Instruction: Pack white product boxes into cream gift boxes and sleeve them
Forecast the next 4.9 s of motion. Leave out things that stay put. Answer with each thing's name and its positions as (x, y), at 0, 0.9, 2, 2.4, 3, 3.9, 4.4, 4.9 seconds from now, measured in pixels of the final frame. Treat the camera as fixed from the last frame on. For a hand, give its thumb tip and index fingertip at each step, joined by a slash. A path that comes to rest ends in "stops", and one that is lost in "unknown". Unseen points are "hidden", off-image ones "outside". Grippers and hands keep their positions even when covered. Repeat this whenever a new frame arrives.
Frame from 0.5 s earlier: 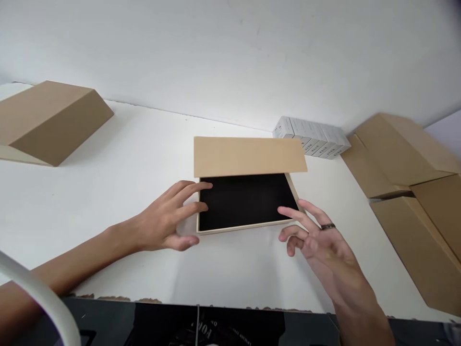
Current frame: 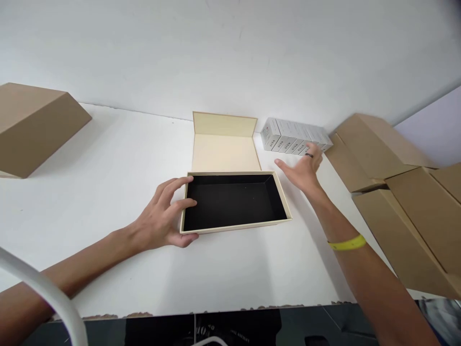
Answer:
stack of white product boxes: (281, 136) (281, 133) (279, 133) (278, 131) (287, 157) (299, 177) (325, 181) (366, 188)
left hand: (198, 228)/(193, 205) (197, 225)/(195, 202) (197, 226)/(195, 202) (197, 224)/(195, 201) (199, 222)/(195, 201) (200, 226)/(197, 202) (197, 234)/(184, 191) (203, 237)/(178, 188)
right hand: (275, 161)/(303, 144) (263, 145)/(292, 136) (261, 143)/(290, 134) (260, 143)/(286, 132) (285, 164)/(299, 142) (289, 196)/(314, 175) unknown

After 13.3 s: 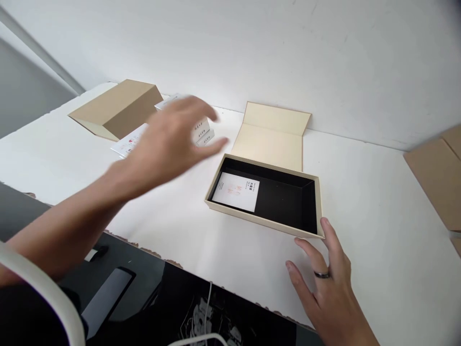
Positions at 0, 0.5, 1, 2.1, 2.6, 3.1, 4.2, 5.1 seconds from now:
white product box: (128, 144) (130, 142) hidden (241, 197) (242, 196) (237, 195) stops
white product box: hidden hidden (145, 152) (145, 152) (145, 152) (152, 150) (243, 184) (284, 211)
left hand: (240, 152)/(236, 140) (146, 165)/(98, 134) unknown

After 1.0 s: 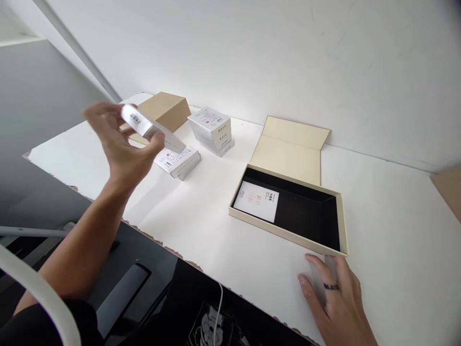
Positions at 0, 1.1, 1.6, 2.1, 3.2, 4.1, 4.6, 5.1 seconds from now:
white product box: (175, 157) (175, 157) (175, 157) (183, 154) (265, 192) (306, 222) stops
white product box: hidden hidden hidden hidden (201, 160) (201, 160) (179, 166) (219, 182)

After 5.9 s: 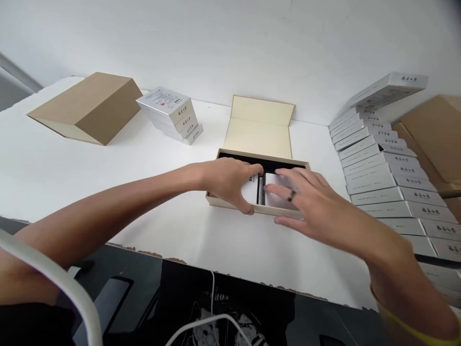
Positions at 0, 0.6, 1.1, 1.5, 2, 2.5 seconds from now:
left hand: (253, 216)/(259, 179) (242, 220)/(257, 193) (246, 220)/(257, 189) (239, 200)/(233, 179) (217, 207)/(217, 161) (178, 260)/(186, 176)

